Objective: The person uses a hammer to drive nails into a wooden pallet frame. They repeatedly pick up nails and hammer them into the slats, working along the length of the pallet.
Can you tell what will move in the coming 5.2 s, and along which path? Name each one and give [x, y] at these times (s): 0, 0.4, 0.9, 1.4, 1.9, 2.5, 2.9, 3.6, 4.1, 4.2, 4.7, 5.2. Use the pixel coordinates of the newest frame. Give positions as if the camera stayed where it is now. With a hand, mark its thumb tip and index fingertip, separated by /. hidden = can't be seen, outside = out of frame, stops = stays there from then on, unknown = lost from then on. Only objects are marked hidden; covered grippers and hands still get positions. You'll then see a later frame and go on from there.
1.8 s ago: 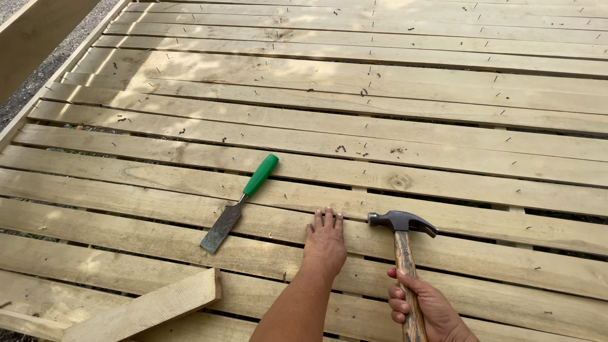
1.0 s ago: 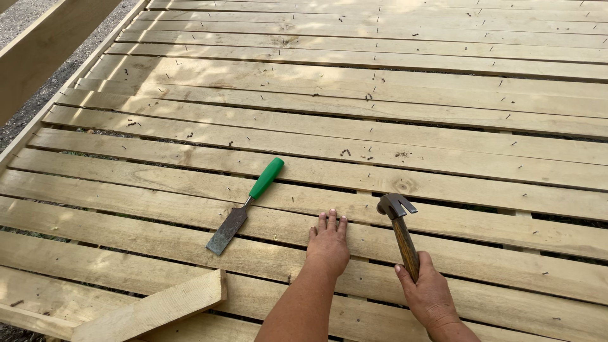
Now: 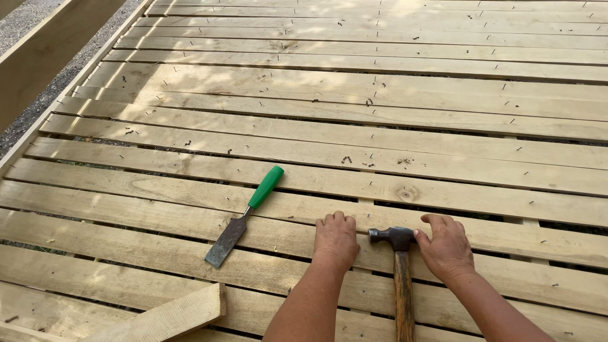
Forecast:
claw hammer with wooden handle: [402, 276] [402, 276] [402, 276] [402, 276] [398, 277] [393, 280] [405, 276] [418, 262] [425, 210] [420, 217] [420, 173] [408, 214]
left hand: [352, 244]/[346, 228] [360, 251]/[359, 216] [359, 253]/[360, 216] [361, 252]/[359, 215] [357, 245]/[353, 208] [336, 220]/[351, 198] [335, 224]/[353, 201] stops
right hand: [414, 230]/[425, 219] [400, 223]/[417, 214] [397, 227]/[416, 217] [400, 234]/[415, 213] [408, 254]/[439, 259] [373, 294]/[400, 305] [393, 275]/[395, 277] [407, 277]/[401, 285] [408, 252]/[412, 252] [406, 254]/[411, 252] [402, 214]/[405, 221] [401, 238]/[409, 255]

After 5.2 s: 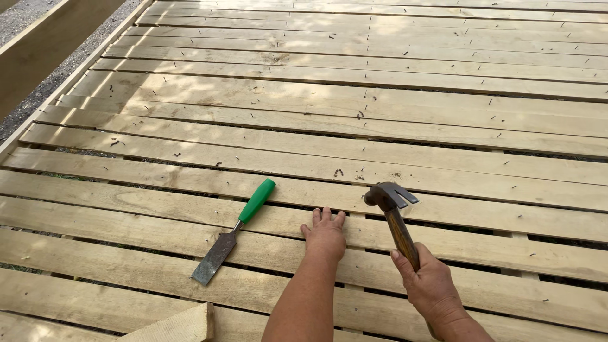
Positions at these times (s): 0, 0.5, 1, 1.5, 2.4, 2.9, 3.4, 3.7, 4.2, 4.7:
claw hammer with wooden handle: [397, 226] [380, 249] [383, 252] [384, 250] [372, 260] [372, 260] [372, 260] [372, 260] [382, 259] [404, 269]
left hand: [330, 237]/[343, 210] [330, 239]/[344, 211] [329, 238]/[344, 210] [329, 241]/[344, 212] [325, 208]/[335, 182] stops
right hand: [390, 250]/[398, 267] [382, 271]/[395, 291] [383, 272]/[396, 290] [382, 272]/[396, 288] [416, 219]/[422, 201] [414, 230]/[413, 195] [419, 228]/[415, 199] [406, 222]/[412, 201] [376, 268]/[389, 263] [425, 225]/[434, 196]

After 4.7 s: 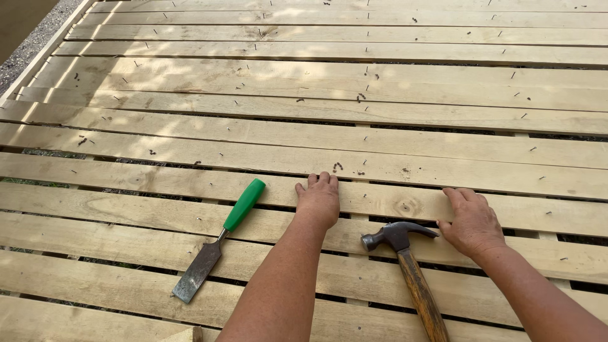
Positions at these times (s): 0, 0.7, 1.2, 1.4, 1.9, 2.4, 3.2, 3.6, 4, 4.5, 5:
claw hammer with wooden handle: [410, 269] [410, 269] [410, 269] [410, 269] [410, 269] [409, 271] [573, 212] outside [602, 216] [601, 220] [599, 231]
left hand: [321, 203]/[333, 176] [319, 206]/[329, 184] [322, 200]/[330, 184] [318, 205]/[328, 185] [321, 206]/[329, 185] [334, 217]/[336, 191] [342, 230]/[343, 195] [343, 228]/[345, 193] [348, 238]/[354, 196] [443, 236]/[451, 188] [434, 240]/[449, 197]
right hand: [434, 219]/[444, 186] [442, 224]/[435, 191] [442, 228]/[435, 192] [446, 226]/[436, 196] [439, 223]/[449, 199] [405, 293]/[422, 284] [551, 198]/[539, 199] [592, 191]/[578, 197] [582, 203]/[573, 209] [584, 220]/[577, 224] [577, 239]/[564, 238]

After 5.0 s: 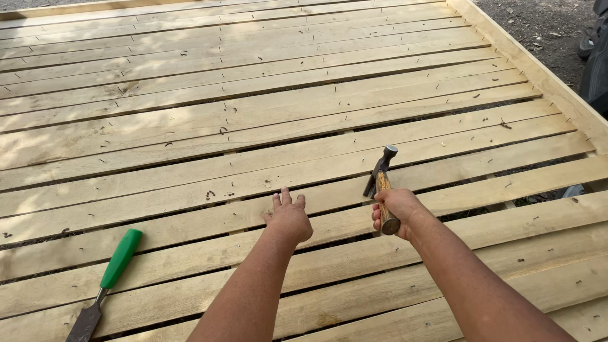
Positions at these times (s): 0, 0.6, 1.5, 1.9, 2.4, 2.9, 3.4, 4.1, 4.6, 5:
claw hammer with wooden handle: [384, 186] [354, 174] [285, 222] [285, 222] [285, 222] [285, 222] [285, 222] [262, 221] [269, 223] [268, 223]
left hand: [294, 227]/[302, 191] [252, 234]/[248, 209] [208, 237]/[218, 202] [219, 229]/[218, 202] [222, 233]/[220, 202] [221, 234]/[210, 205] [230, 228]/[204, 208] [231, 229]/[210, 207] [236, 233]/[218, 208] [237, 247]/[227, 212]
right hand: [378, 195]/[375, 197] [355, 198]/[361, 168] [307, 216]/[303, 185] [309, 218]/[304, 193] [305, 220]/[303, 193] [300, 212]/[303, 190] [284, 236]/[295, 230] [273, 244]/[286, 241] [277, 249]/[289, 244] [279, 253]/[289, 251]

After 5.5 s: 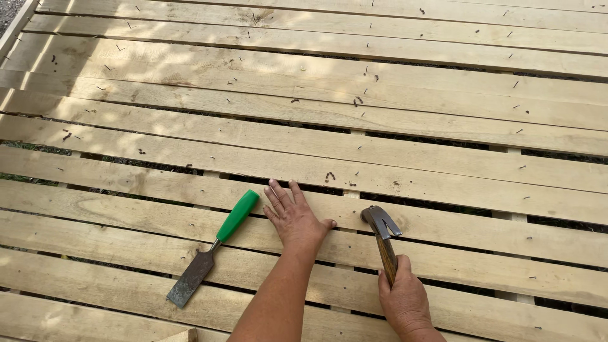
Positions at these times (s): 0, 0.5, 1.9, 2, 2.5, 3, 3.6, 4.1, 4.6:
claw hammer with wooden handle: [385, 247] [394, 248] [390, 243] [389, 240] [396, 248] [388, 243] [387, 233] [391, 227] [384, 237]
left hand: [334, 226]/[297, 181] [334, 218]/[285, 187] [336, 214]/[289, 194] stops
right hand: [382, 270]/[392, 269] [387, 274]/[401, 271] [382, 273]/[399, 292] [382, 273]/[398, 289] [394, 284]/[408, 298] [383, 275]/[397, 285] [384, 272]/[395, 282] [380, 264]/[393, 271] [387, 268]/[395, 271]

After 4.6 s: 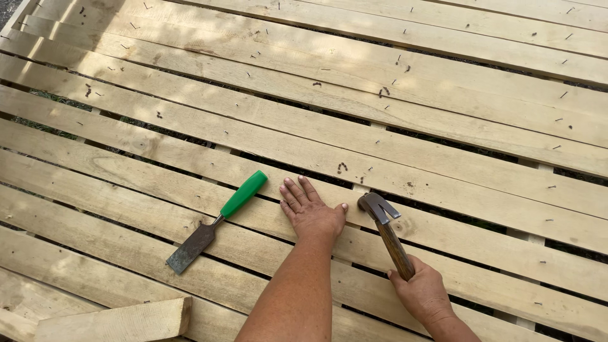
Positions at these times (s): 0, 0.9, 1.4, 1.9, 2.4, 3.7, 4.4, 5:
claw hammer with wooden handle: [389, 235] [390, 228] [395, 228] [412, 213] [410, 182] [406, 187] stops
left hand: [343, 205]/[301, 177] [343, 204]/[301, 177] [343, 206]/[302, 178] [342, 208]/[304, 178] [362, 182]/[362, 161] [367, 178]/[375, 173] [332, 174]/[343, 161] [337, 169]/[331, 158]
right hand: [387, 265]/[394, 269] [387, 266]/[394, 273] [385, 266]/[392, 269] [384, 229]/[392, 238] [410, 195]/[413, 204] [418, 217]/[424, 184] [396, 185]/[423, 187] [393, 189]/[422, 191]

